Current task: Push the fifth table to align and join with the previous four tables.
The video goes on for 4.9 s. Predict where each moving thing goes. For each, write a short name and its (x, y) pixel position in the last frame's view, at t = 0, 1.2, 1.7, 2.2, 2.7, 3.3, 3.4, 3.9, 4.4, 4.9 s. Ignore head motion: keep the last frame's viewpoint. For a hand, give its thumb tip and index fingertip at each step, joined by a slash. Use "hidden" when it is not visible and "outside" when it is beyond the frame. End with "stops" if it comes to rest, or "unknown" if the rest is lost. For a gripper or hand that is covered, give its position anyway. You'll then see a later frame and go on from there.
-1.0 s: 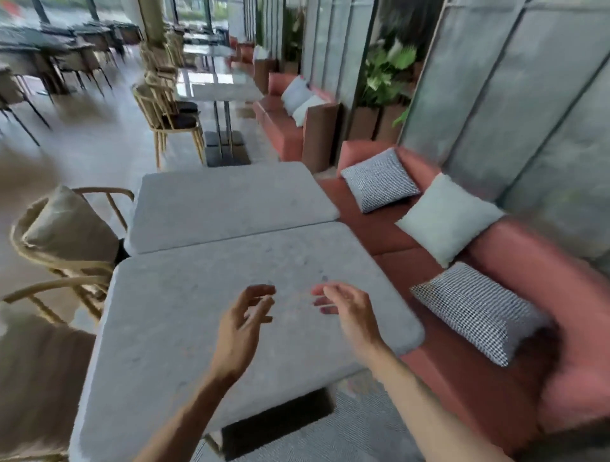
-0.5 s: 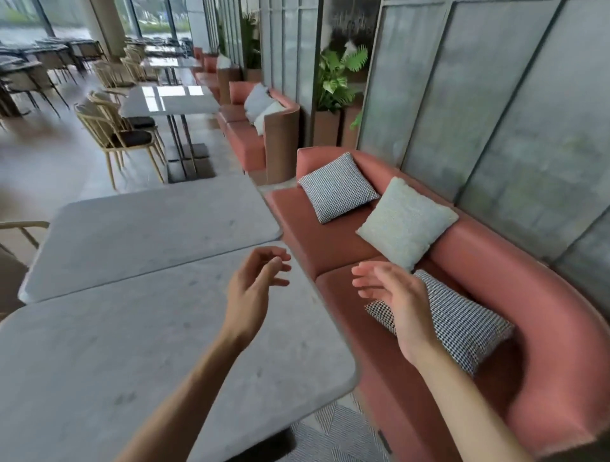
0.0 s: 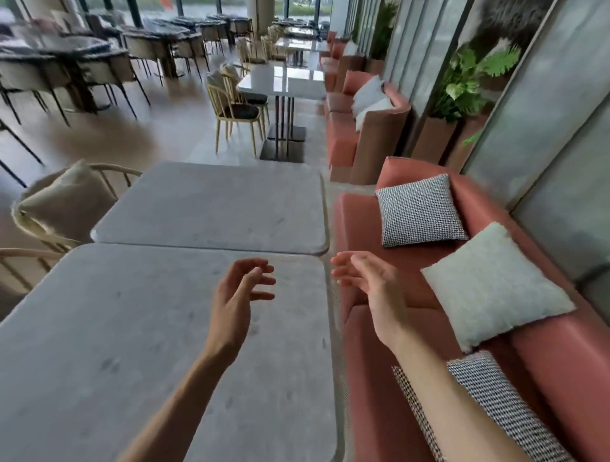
grey stone-top table: (176, 357) (176, 357) (176, 357) (176, 357) (169, 347) (169, 353) (166, 354) (169, 353) (172, 353) (175, 351)
left hand: (257, 270)/(267, 267) (197, 344)/(193, 337) (281, 371)/(285, 362) (315, 371)/(328, 359) (314, 365)/(314, 361) (315, 363)/(315, 360) (315, 362)/(316, 359) (317, 362)/(317, 357) (321, 363)/(320, 360) (323, 362)/(323, 360)
right hand: (356, 261)/(339, 261) (241, 249)/(231, 262) (292, 296)/(294, 305) (322, 302)/(331, 305) (313, 287)/(313, 301) (316, 289)/(314, 301) (316, 290)/(314, 301) (319, 289)/(317, 300) stops

